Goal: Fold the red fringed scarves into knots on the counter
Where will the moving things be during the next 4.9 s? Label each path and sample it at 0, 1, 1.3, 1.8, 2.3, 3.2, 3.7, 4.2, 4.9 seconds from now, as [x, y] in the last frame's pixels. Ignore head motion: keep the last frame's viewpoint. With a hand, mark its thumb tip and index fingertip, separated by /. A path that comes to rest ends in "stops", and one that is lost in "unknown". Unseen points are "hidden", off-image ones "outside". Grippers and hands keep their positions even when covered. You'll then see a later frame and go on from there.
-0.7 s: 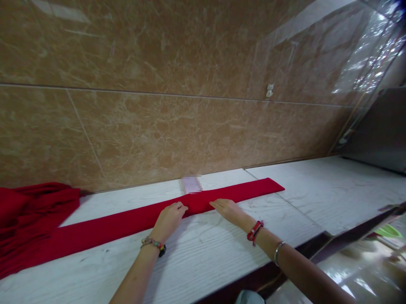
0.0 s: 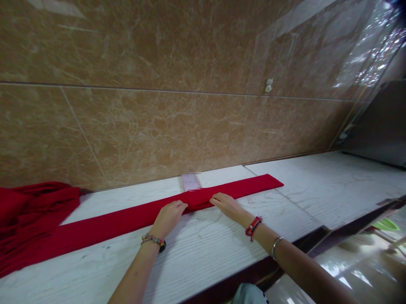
left hand: [182, 209]/[188, 206] [179, 210]/[185, 213] [183, 209]/[187, 205] [185, 208]/[190, 206] [179, 212]/[190, 208] [159, 214]/[171, 207] [135, 220]/[156, 212] [156, 219]/[167, 209] [174, 211]/[171, 202]
right hand: [214, 204]/[210, 203] [214, 203]/[215, 206] [213, 201]/[212, 202] [206, 203]/[208, 207] [206, 205]/[206, 206] [211, 206]/[203, 204] [212, 207]/[203, 206] [208, 212]/[198, 203] [211, 209]/[206, 196]

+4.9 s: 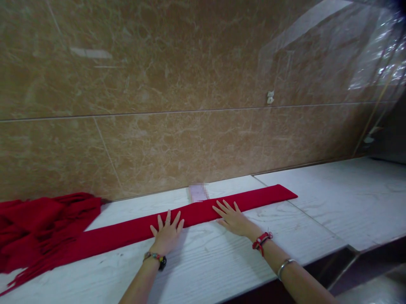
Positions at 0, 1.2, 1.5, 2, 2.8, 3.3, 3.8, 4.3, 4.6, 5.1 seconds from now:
right hand: [218, 221]/[214, 207] [146, 240]/[143, 234] [139, 241]/[137, 241] [134, 245]/[136, 244] [134, 240]/[135, 243] [135, 246]/[136, 247] [134, 244]/[135, 245] [134, 247]/[132, 248] [126, 257]/[121, 244] [125, 260]/[123, 241]

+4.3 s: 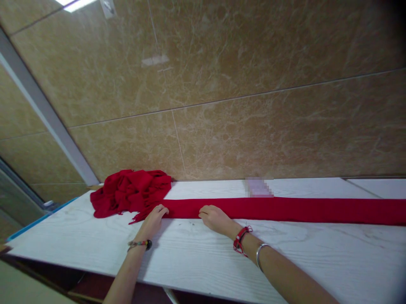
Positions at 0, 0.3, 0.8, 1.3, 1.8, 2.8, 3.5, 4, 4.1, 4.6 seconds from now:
left hand: [158, 220]/[170, 214] [163, 211]/[173, 205] [171, 208]/[166, 202] [179, 210]/[183, 202] [177, 209]/[180, 205] [153, 213]/[158, 212] [152, 218]/[158, 216] [161, 217]/[171, 211] [159, 217]/[168, 214] [159, 218]/[166, 217]
right hand: [202, 218]/[200, 218] [199, 223]/[193, 213] [198, 226]/[193, 210] [198, 224]/[194, 210] [198, 225]/[192, 215] unknown

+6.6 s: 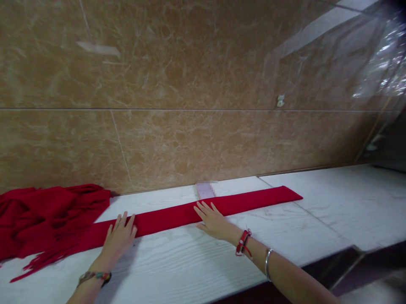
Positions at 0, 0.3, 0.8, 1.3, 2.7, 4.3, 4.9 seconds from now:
red fringed scarf: [179, 215] [179, 215] [179, 215] [179, 215] [191, 211] [184, 214] [187, 203]
right hand: [194, 228]/[192, 210] [229, 222]/[224, 207] [241, 202]/[238, 192] [284, 192]/[280, 186] [291, 175]/[289, 176] [228, 200]/[229, 202] [231, 185]/[230, 183]

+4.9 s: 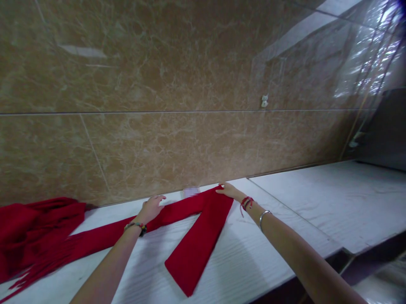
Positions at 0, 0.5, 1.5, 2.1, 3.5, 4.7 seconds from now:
left hand: [164, 205]/[166, 199] [187, 246]/[186, 247] [190, 256]/[201, 234] [183, 249]/[197, 229] [195, 260]/[201, 235] [158, 228]/[156, 210]
right hand: [217, 191]/[216, 189] [226, 199]/[220, 194] unknown

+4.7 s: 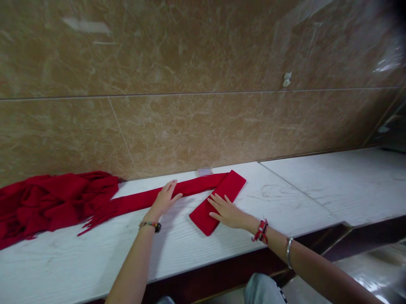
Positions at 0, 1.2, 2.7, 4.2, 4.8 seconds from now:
red fringed scarf: [187, 187] [182, 192] [180, 191] [183, 191] [205, 194]
left hand: [180, 196]/[176, 182] [128, 205]/[128, 200] [116, 217]/[110, 211] [123, 204]/[122, 196] [206, 194]/[207, 185]
right hand: [210, 214]/[206, 200] [184, 213]/[181, 201] [177, 204]/[176, 193] [201, 202]/[195, 197] [220, 204]/[215, 201]

